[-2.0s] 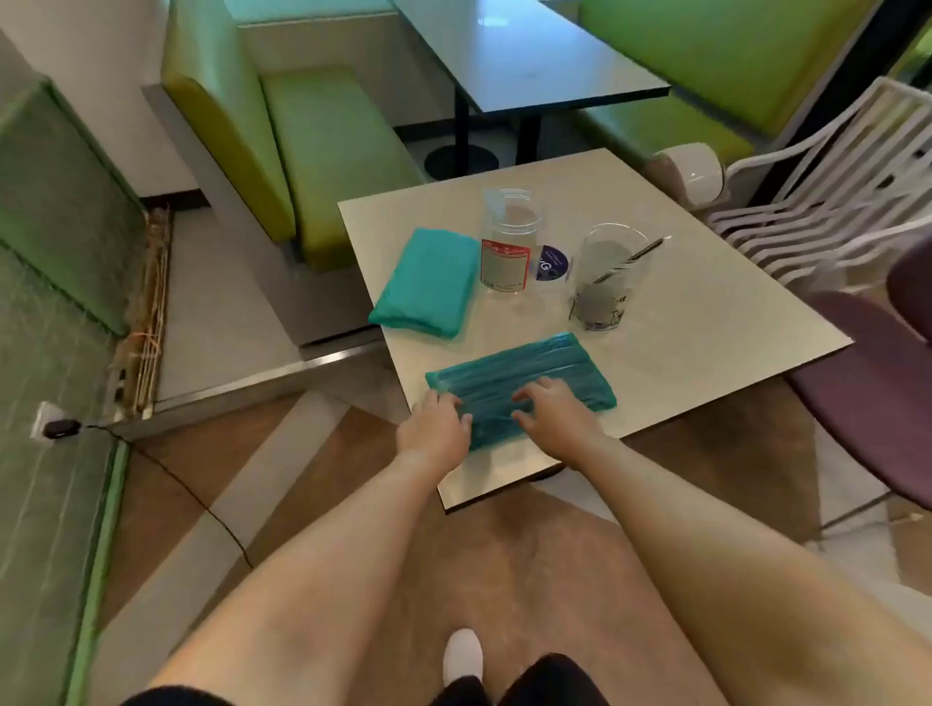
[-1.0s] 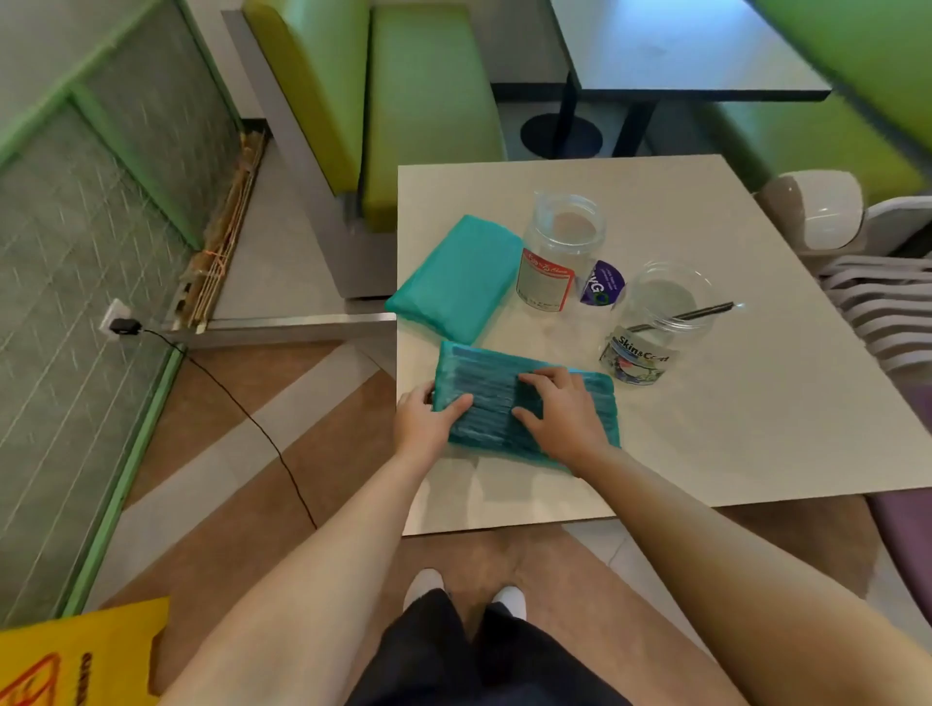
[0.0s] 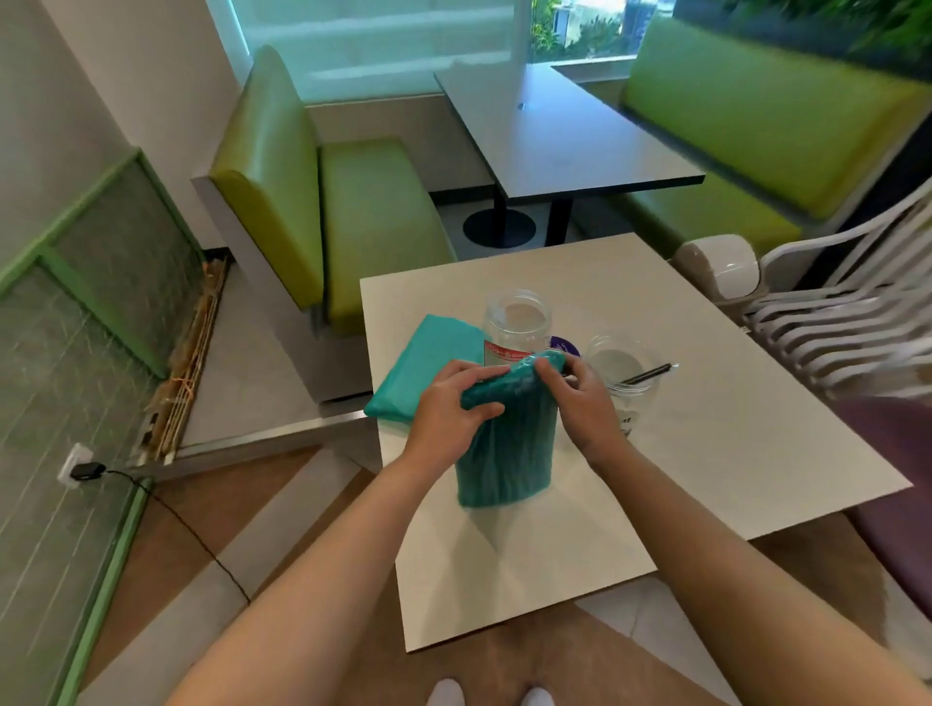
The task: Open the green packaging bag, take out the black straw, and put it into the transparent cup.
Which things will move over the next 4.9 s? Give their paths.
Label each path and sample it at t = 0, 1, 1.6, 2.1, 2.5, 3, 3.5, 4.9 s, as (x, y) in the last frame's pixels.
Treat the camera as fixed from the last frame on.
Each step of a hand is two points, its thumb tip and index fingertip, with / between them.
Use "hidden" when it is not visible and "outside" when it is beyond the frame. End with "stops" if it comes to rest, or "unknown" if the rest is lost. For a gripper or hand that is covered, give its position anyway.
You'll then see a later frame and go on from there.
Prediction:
left hand: (500, 405)/(506, 364) (490, 378)/(477, 356) (497, 374)/(482, 339) (494, 372)/(475, 331) (487, 366)/(474, 348) (519, 373)/(504, 330) (504, 374)/(490, 346) (491, 357)/(466, 337)
right hand: (543, 358)/(542, 353) (525, 356)/(512, 347) (487, 337)/(486, 350) (467, 339)/(485, 351) (497, 334)/(499, 341) (545, 321)/(545, 328) (597, 315)/(596, 323) (492, 419)/(495, 411)

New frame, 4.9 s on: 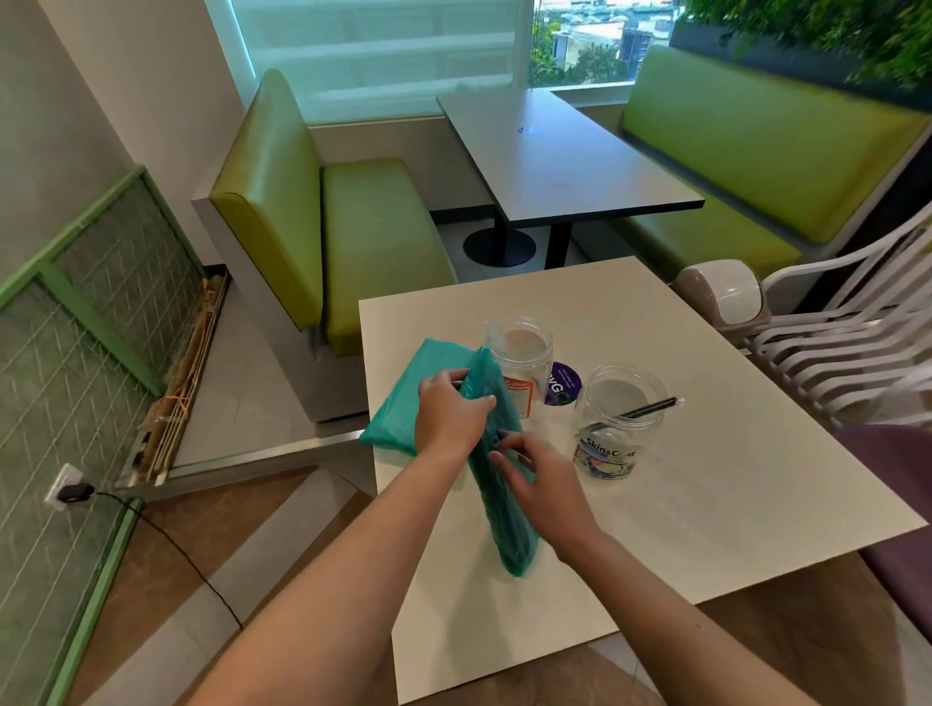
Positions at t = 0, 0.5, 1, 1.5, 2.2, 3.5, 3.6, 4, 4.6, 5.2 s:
green plastic bag of black straws: (499, 463) (530, 447) (540, 481) (534, 472) (538, 445) (527, 427) (526, 427) (526, 428) (528, 431) (526, 450)
left hand: (491, 390)/(465, 369) (521, 383)/(486, 371) (534, 488)/(536, 440) (533, 466)/(520, 443) (510, 374)/(507, 362) (477, 347)/(519, 346) (483, 342)/(519, 332) (480, 362)/(517, 321) (483, 363)/(521, 342) (504, 425)/(514, 361)
right hand: (491, 457)/(495, 447) (540, 429)/(556, 414) (582, 435)/(573, 423) (554, 404)/(549, 386) (548, 370)/(561, 371) (572, 359)/(535, 370) (577, 356)/(536, 352) (566, 353)/(540, 344) (541, 373)/(551, 375) (563, 425)/(551, 375)

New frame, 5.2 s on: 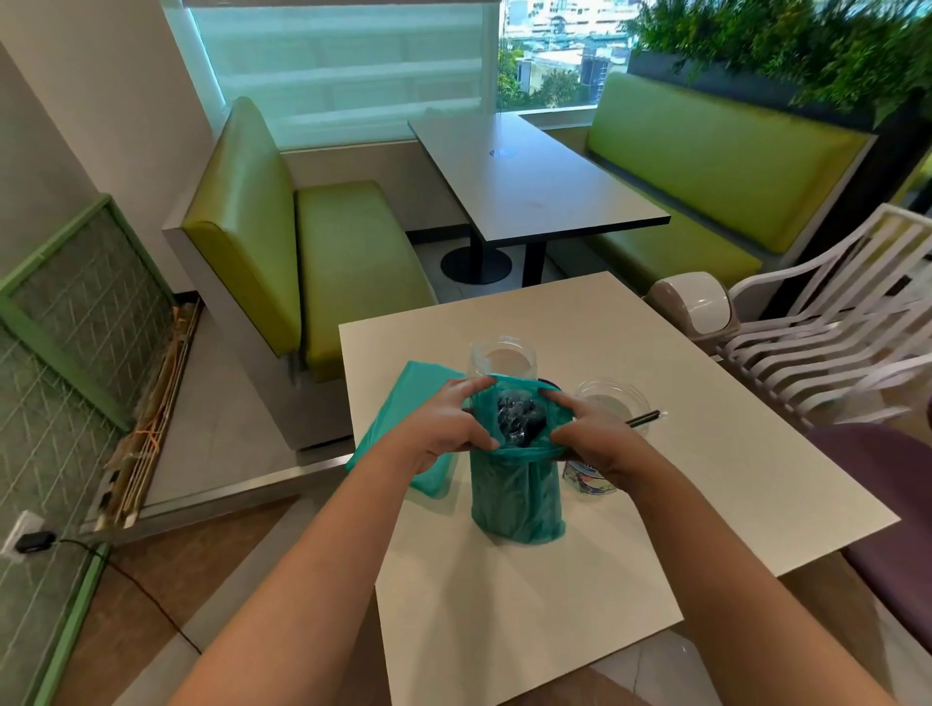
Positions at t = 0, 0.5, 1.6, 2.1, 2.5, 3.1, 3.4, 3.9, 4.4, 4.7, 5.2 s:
green plastic bag of black straws: (517, 472) (519, 484) (523, 505) (528, 505) (531, 497) (524, 501) (523, 498) (525, 495) (532, 477) (528, 478) (536, 471)
small bunch of wrapped black straws: hidden hidden hidden hidden hidden (560, 422) (559, 417) (566, 424) (577, 397) (613, 362) (648, 388)
left hand: (494, 448)/(500, 383) (494, 459)/(501, 403) (529, 499)/(492, 435) (538, 479)/(496, 426) (538, 458)/(490, 419) (533, 453)/(485, 417) (544, 444)/(493, 406) (540, 434)/(496, 408) (545, 429)/(500, 402) (540, 423)/(498, 395) (546, 421)/(502, 397)
right hand: (552, 444)/(537, 394) (559, 458)/(539, 424) (554, 481)/(544, 455) (535, 459)/(541, 421) (555, 442)/(553, 422) (547, 431)/(542, 413) (545, 423)/(543, 400) (546, 425)/(552, 409) (563, 386)/(566, 379) (624, 317)/(627, 317) (661, 350)/(671, 357)

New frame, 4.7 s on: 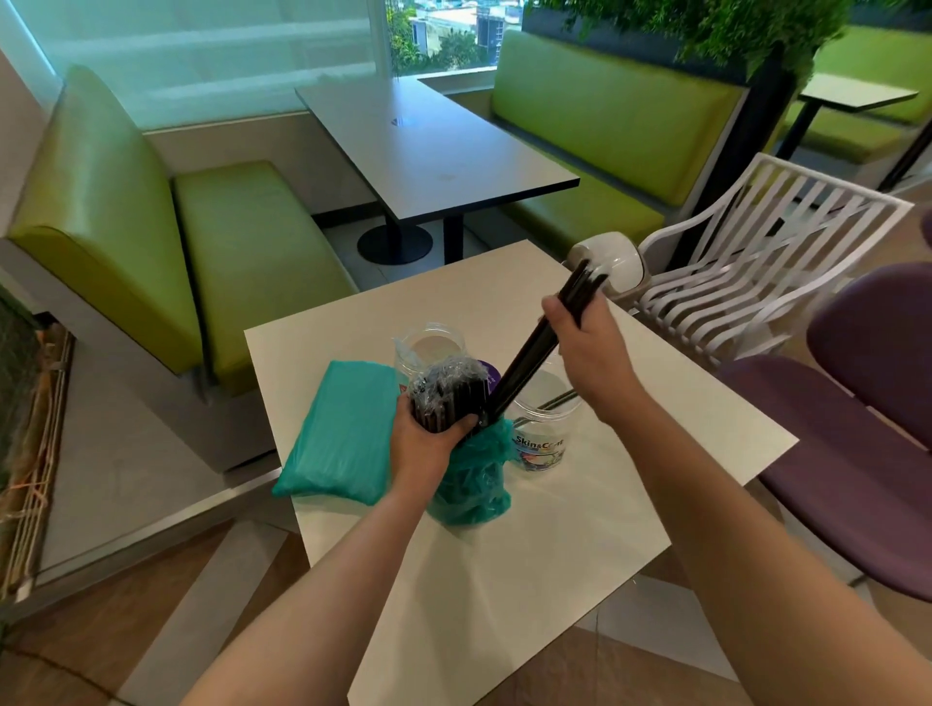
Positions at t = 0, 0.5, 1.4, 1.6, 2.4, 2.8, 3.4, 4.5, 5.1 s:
green plastic bag of black straws: (472, 473) (479, 464) (479, 464) (478, 465) (479, 470) (479, 468) (476, 479) (480, 486) (481, 490)
small bunch of wrapped black straws: (542, 344) (580, 362) (533, 375) (535, 376) (532, 381) (528, 390) (534, 372) stops
right hand: (548, 295)/(550, 294) (587, 322)/(597, 327) (517, 351)/(533, 360) (521, 347)/(538, 351) (521, 335)/(534, 338) (503, 365)/(533, 354) (494, 402)/(491, 361) (487, 414)/(486, 401) (474, 426)/(478, 402)

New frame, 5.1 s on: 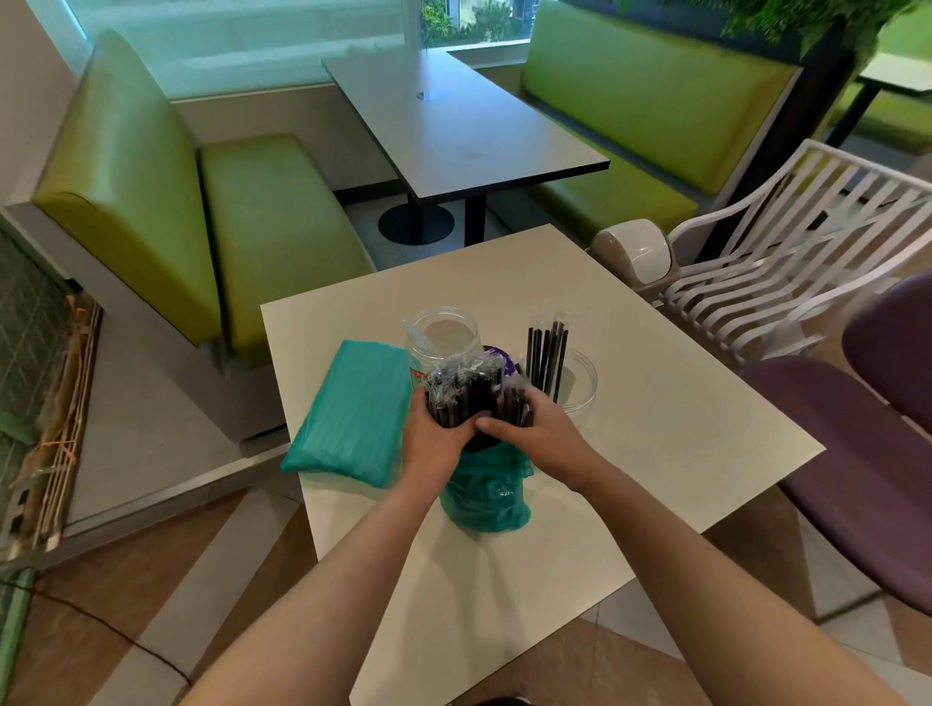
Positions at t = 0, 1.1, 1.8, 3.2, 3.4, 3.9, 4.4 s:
green plastic bag of black straws: (485, 480) (482, 469) stops
bunch of wrapped black straws: (511, 402) (529, 362) (556, 336) (547, 351) (550, 351) (555, 357) (557, 359)
right hand: (481, 416)/(487, 391) (504, 357)/(519, 333) (538, 311)/(533, 309) (517, 366)/(564, 342) (530, 350)/(565, 335) (529, 356)/(571, 329) (541, 358)/(581, 319)

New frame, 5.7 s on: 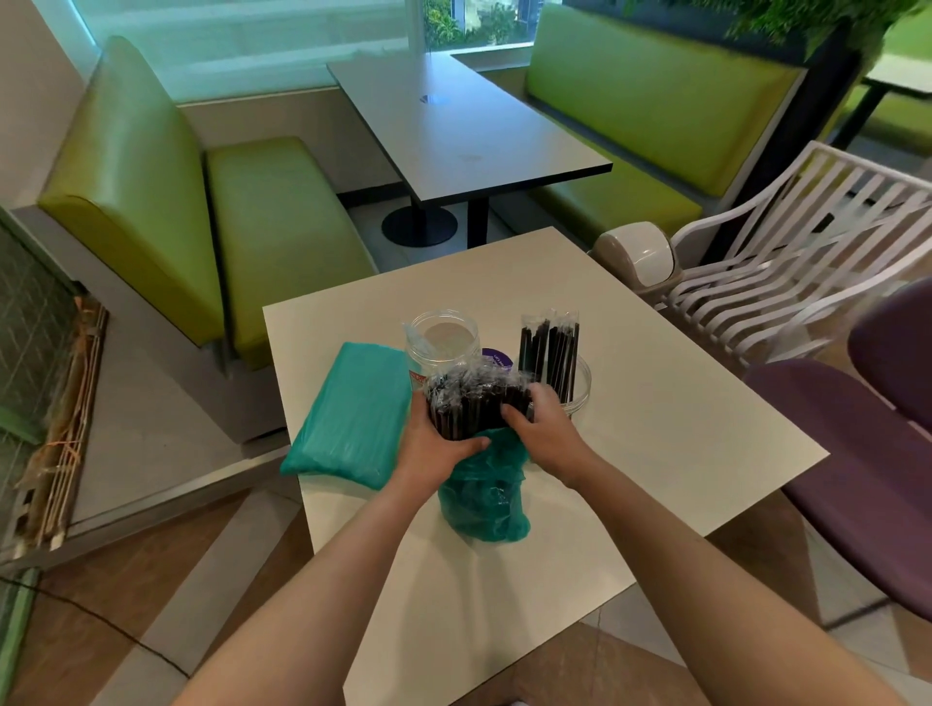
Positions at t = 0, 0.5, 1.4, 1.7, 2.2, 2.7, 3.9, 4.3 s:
green plastic bag of black straws: (485, 483) (484, 485) (482, 471) (484, 467) stops
bunch of wrapped black straws: (515, 400) (512, 396) (523, 379) (538, 341) (567, 306) (603, 295) (538, 366) (538, 367)
left hand: (491, 440)/(444, 391) (497, 422)/(450, 384) (491, 404)/(447, 377) (492, 401)/(448, 377) (494, 397)/(446, 374) (488, 394)/(434, 373) stops
right hand: (501, 403)/(506, 394) (494, 401)/(495, 377) (509, 361)/(510, 355) (539, 290)/(541, 288) (582, 234)/(590, 230) (626, 220)/(646, 216) (518, 365)/(549, 336) (521, 338)/(537, 327)

